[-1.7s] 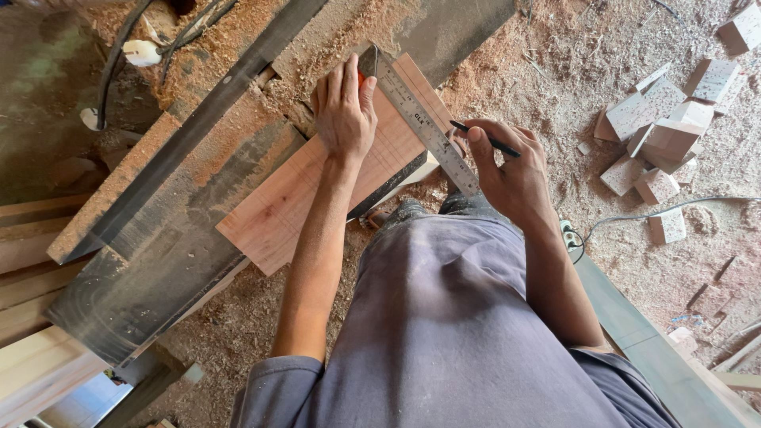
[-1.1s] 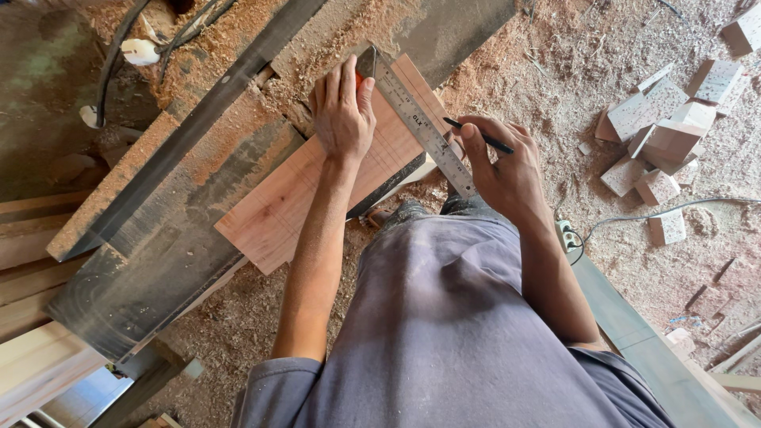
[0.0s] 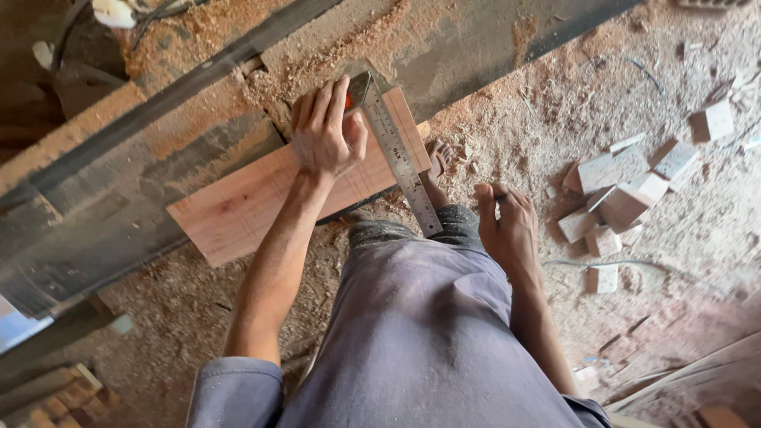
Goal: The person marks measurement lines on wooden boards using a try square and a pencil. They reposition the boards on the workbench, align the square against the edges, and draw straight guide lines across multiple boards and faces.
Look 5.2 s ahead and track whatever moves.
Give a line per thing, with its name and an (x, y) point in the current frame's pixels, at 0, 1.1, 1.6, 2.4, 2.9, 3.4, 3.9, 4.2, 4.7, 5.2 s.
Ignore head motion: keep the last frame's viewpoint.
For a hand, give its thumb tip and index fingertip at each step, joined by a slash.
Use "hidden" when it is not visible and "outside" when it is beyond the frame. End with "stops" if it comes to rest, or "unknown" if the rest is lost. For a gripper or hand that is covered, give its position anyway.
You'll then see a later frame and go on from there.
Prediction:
metal try square with orange handle: (385, 131) (220, 248) (195, 231) (201, 240) (197, 235) (194, 237) (196, 237) (190, 236) (165, 214) (184, 230)
black pencil: (497, 207) (444, 118) (447, 117) (441, 134) (438, 135) (439, 130) (438, 132) (434, 138) (440, 53) (442, 55)
pinkish wooden board: (304, 181) (295, 173) (292, 179) (293, 176) (292, 177) (290, 179) (289, 182) (286, 192) (271, 184) (274, 170)
left hand: (355, 111)/(342, 74) (215, 218)/(209, 223) (233, 207)/(223, 221) (247, 220)/(225, 229) (242, 211)/(232, 230) (238, 213)/(231, 233) (238, 212)/(230, 231) (219, 213)/(222, 229) (160, 180)/(177, 199) unknown
right hand: (482, 188)/(481, 188) (415, 106)/(419, 112) (419, 108)/(420, 111) (404, 132)/(409, 112) (410, 117)/(412, 120) (412, 115)/(419, 125) (403, 123)/(421, 132) (392, 136)/(421, 100) (399, 39)/(431, 61) (400, 37)/(428, 63)

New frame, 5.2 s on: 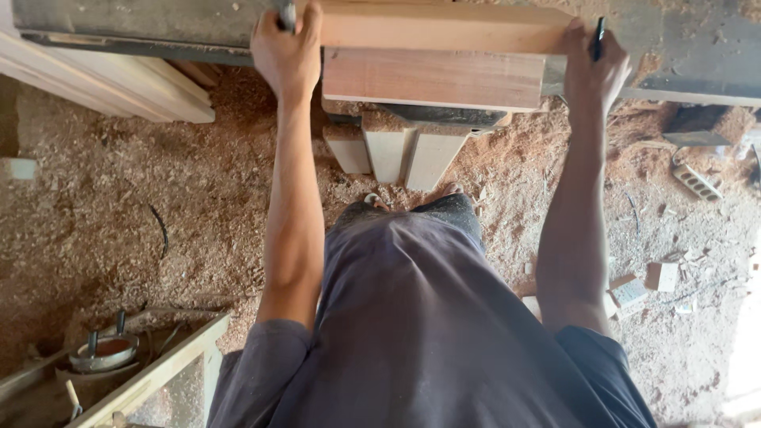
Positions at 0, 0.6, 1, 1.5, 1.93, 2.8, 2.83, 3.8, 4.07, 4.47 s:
metal try square with orange handle: (281, 49) (280, 83) outside (274, 19) (277, 44) (303, 76) (308, 78) (407, 148) (407, 122) (405, 125)
black pencil: (598, 38) (548, 102) (584, 22) (575, 51) (568, 76) (555, 125) (560, 125) (642, 111) (663, 108) (664, 106)
pinkish wooden board: (440, 26) (424, 61) (448, 17) (446, 6) (436, 44) (444, 65) (449, 65) (514, 75) (536, 72) (533, 73)
pinkish wooden board: (432, 78) (451, 56) (464, 42) (466, 19) (469, 83) (451, 97) (456, 96) (577, 112) (601, 112) (625, 108)
right hand: (579, 3)/(578, 43) (538, 63)/(536, 73) outside/(552, 40) outside/(565, 24) (564, 37)/(544, 57) (518, 113)/(537, 102) (522, 112)/(542, 102) (604, 101)/(618, 85) (619, 98)/(634, 86) (625, 92)/(630, 80)

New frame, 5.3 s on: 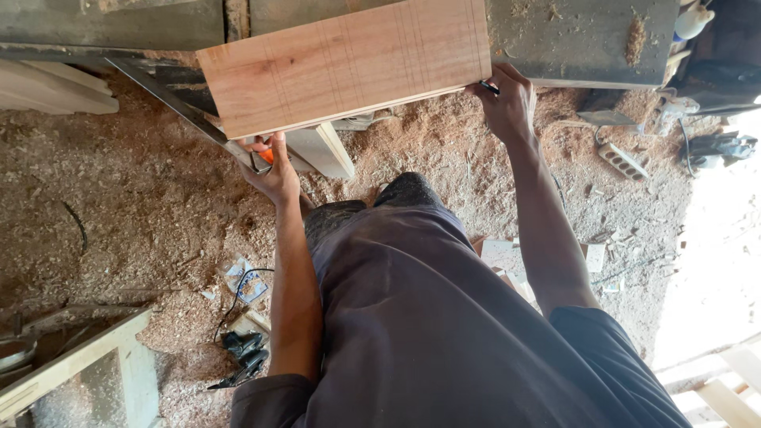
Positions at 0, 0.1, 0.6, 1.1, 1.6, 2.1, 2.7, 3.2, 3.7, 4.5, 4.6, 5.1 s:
metal try square with orange handle: (214, 133) (211, 131) (215, 135) (215, 133) (211, 129) (221, 133) (218, 134) (221, 135) (226, 142) (268, 241) (282, 252) (383, 165)
black pencil: (490, 88) (490, 86) (496, 85) (495, 86) (494, 93) (500, 92) (495, 94) (494, 94) (493, 95) (457, 219) (461, 240) (487, 224)
left hand: (273, 115)/(239, 114) (274, 114)/(240, 113) (273, 116)/(253, 128) (274, 117)/(229, 111) (271, 118)/(246, 119) (279, 116)/(235, 108) (278, 116)/(269, 134) (278, 116)/(264, 129) (277, 118)/(252, 122) (291, 236)/(281, 243) (295, 243)/(282, 250) (379, 168)/(370, 168)
right hand: (460, 75)/(465, 68) (462, 75)/(467, 68) (474, 76)/(472, 72) (465, 74)/(470, 72) (470, 69)/(473, 52) (462, 72)/(469, 64) (467, 67)/(471, 63) (472, 68)/(470, 65) (471, 68)/(472, 64) (447, 200)/(452, 211) (452, 219)/(454, 226) (481, 206)/(476, 215)

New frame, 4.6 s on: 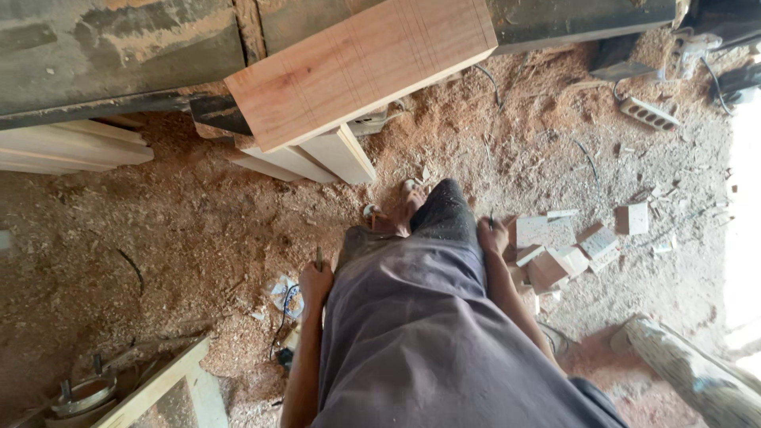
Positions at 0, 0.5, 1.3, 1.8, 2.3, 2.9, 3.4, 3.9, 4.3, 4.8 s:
metal try square with orange handle: (319, 258) (403, 156) (438, 77) (437, 73) (429, 73) (434, 70) (429, 69) (433, 70) (435, 68) (440, 67)
black pencil: (492, 220) (516, 199) (484, 202) (459, 177) (457, 175) (467, 136) (459, 92) (495, 102) (473, 129) (473, 115)
left hand: (330, 247)/(319, 256) (400, 159)/(391, 161) (426, 87)/(419, 75) (421, 86)/(417, 73) (413, 86)/(408, 73) (416, 83)/(413, 70) (414, 83)/(406, 71) (416, 80)/(412, 70) stops
right hand: (480, 200)/(483, 208) (507, 183)/(503, 193) (484, 187)/(474, 190) (459, 165)/(445, 173) (457, 163)/(443, 169) (473, 131)/(459, 124) (472, 90)/(458, 83) (504, 102)/(488, 94) (482, 125)/(467, 120) (481, 110)/(468, 106)

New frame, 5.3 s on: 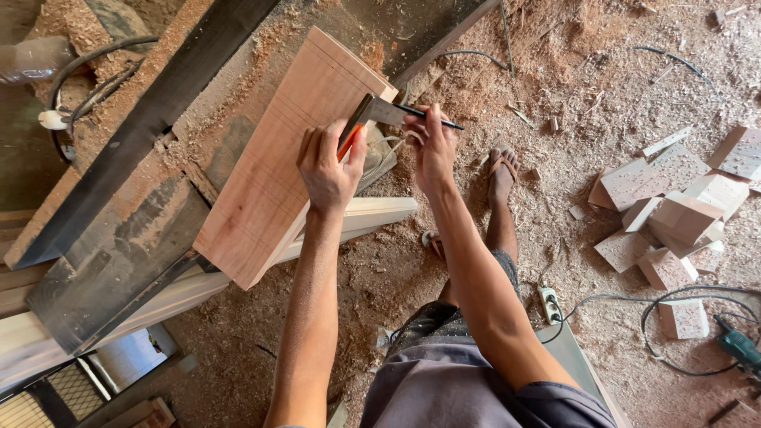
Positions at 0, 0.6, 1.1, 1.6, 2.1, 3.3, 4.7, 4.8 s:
metal try square with orange handle: (371, 108) (367, 118) (333, 165) (338, 159) stops
black pencil: (429, 117) (479, 146) (479, 203) (448, 182) (433, 183) (405, 154) (411, 167) (398, 159)
left hand: (362, 129)/(347, 122) (352, 138)/(342, 134) (320, 181)/(311, 182) (326, 177)/(313, 175) (329, 177)/(316, 173) stops
right hand: (434, 101)/(418, 105) (483, 140)/(466, 141) (472, 196)/(466, 199) (443, 179)/(438, 177) (428, 180)/(422, 179) (416, 152)/(397, 150) (418, 161)/(403, 160) (408, 159)/(392, 157)

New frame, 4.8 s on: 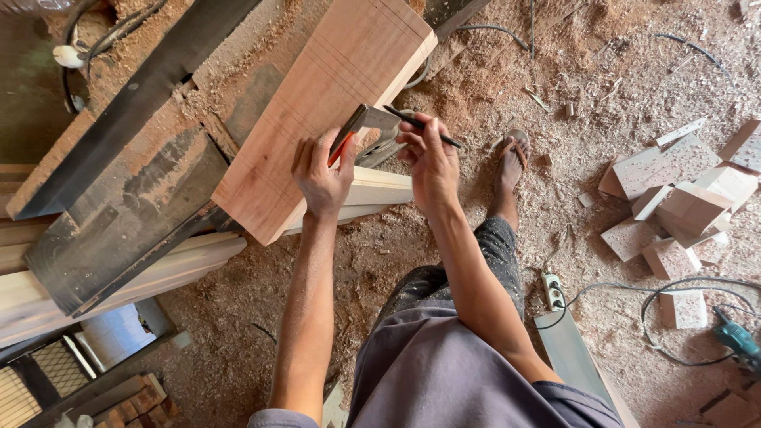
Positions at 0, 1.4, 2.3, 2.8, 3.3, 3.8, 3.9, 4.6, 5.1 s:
metal try square with orange handle: (365, 117) (369, 110) (368, 110) (370, 111) (371, 110) (374, 105) stops
black pencil: (423, 126) (454, 133) (438, 133) (428, 117) (446, 116) (454, 125) (454, 126) (449, 129) (429, 115)
left hand: (354, 137)/(340, 130) (358, 130)/(346, 126) (357, 131)/(345, 127) (361, 131)/(344, 127) (358, 131)/(347, 126) (360, 127)/(347, 120) (361, 126)/(347, 120) (359, 127)/(346, 120) (366, 124)/(350, 119)
right hand: (434, 126)/(417, 123) (464, 130)/(448, 128) (444, 127)/(430, 126) (432, 101)/(416, 105) (456, 106)/(436, 107) (463, 119)/(445, 119) (464, 119)/(446, 119) (457, 120)/(439, 120) (436, 96)/(419, 99)

